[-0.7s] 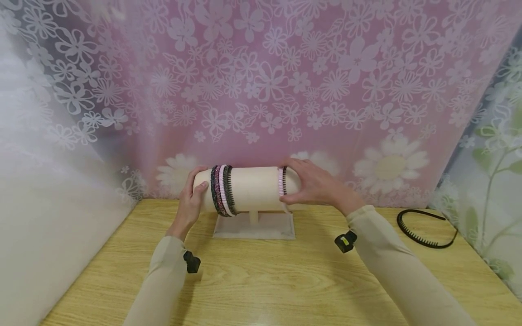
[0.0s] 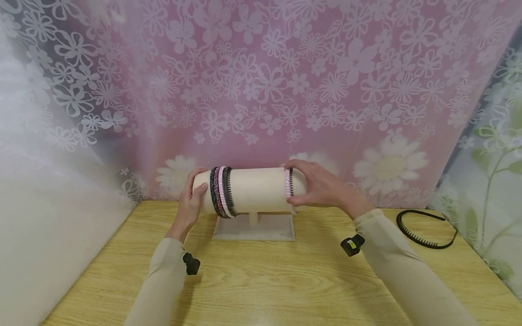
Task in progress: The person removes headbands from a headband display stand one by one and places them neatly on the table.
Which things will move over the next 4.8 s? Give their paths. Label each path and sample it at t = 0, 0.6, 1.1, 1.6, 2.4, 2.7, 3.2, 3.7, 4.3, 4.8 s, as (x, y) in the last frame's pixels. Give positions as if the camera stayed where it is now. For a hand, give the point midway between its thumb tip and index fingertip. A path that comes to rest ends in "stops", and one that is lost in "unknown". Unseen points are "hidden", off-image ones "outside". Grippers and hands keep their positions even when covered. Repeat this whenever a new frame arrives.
pink toothed headband: (289, 186) (294, 186) (298, 185) (299, 184) (301, 183) (302, 184) (303, 184) (306, 182) (319, 184) (329, 189)
right hand: (291, 185) (297, 183) (300, 182) (302, 183) (308, 191) (310, 194) (312, 195) (315, 194) (328, 198) (340, 204)

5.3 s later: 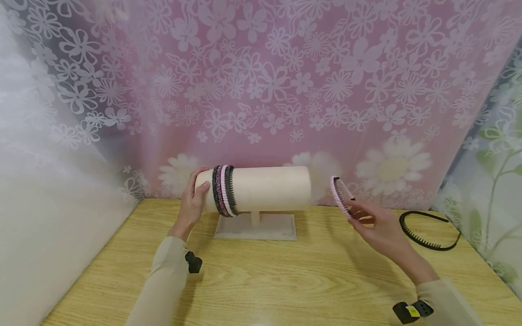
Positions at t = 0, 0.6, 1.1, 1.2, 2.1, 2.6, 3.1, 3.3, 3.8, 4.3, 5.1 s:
pink toothed headband: (341, 197) (348, 207) (352, 214) (353, 214) (362, 220) (362, 220) (365, 222) (367, 223) (369, 224) (370, 223) (362, 228)
right hand: (351, 212) (359, 222) (363, 229) (364, 229) (369, 233) (368, 234) (370, 235) (371, 235) (372, 239) (372, 240) (364, 211)

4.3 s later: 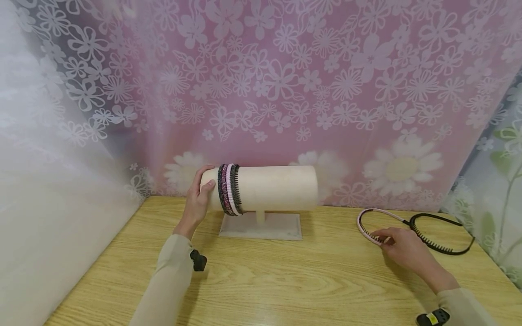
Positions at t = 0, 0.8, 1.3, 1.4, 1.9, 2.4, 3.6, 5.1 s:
right hand: (379, 241) (372, 212) (354, 195) (352, 192) (333, 183) (312, 180) (276, 177) (241, 178)

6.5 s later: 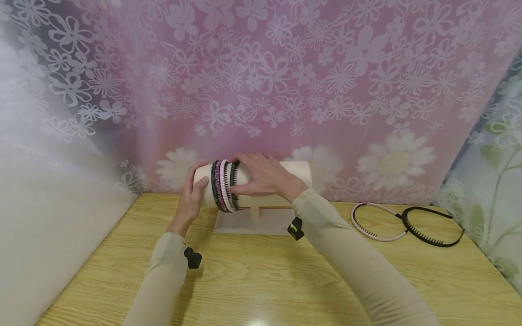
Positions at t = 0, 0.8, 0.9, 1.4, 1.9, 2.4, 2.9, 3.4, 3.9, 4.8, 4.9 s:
dark green toothed headband: (234, 184) (238, 184) (240, 184) (245, 183) (251, 183) (256, 183) (262, 184) (265, 184) (270, 184) (277, 184) (278, 184)
right hand: (236, 175) (241, 175) (242, 175) (248, 174) (252, 175) (258, 175) (263, 175) (267, 175) (271, 175) (278, 177) (278, 177)

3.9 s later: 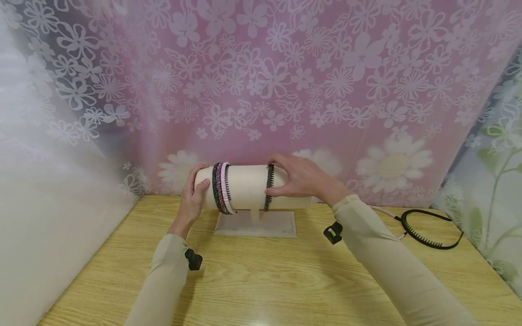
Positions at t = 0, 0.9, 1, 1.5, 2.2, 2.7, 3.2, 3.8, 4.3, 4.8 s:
dark green toothed headband: (270, 186) (277, 186) (278, 186) (283, 185) (289, 185) (293, 185) (298, 185) (304, 184) stops
right hand: (271, 177) (278, 178) (278, 179) (283, 179) (289, 180) (293, 180) (298, 180) (302, 180) (303, 180) (309, 185)

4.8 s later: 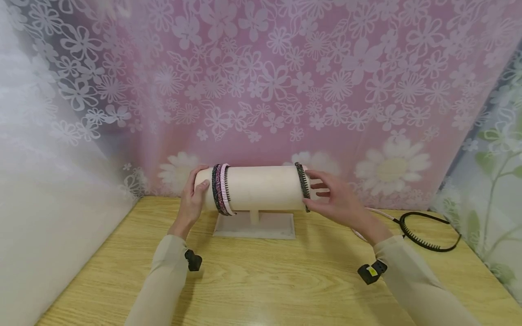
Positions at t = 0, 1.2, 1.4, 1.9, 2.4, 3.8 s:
dark green toothed headband: (304, 185) (306, 184) (307, 184) (310, 182) (313, 181) (329, 195)
right hand: (309, 187) (315, 195) (316, 195) (319, 193) (322, 191) (339, 204)

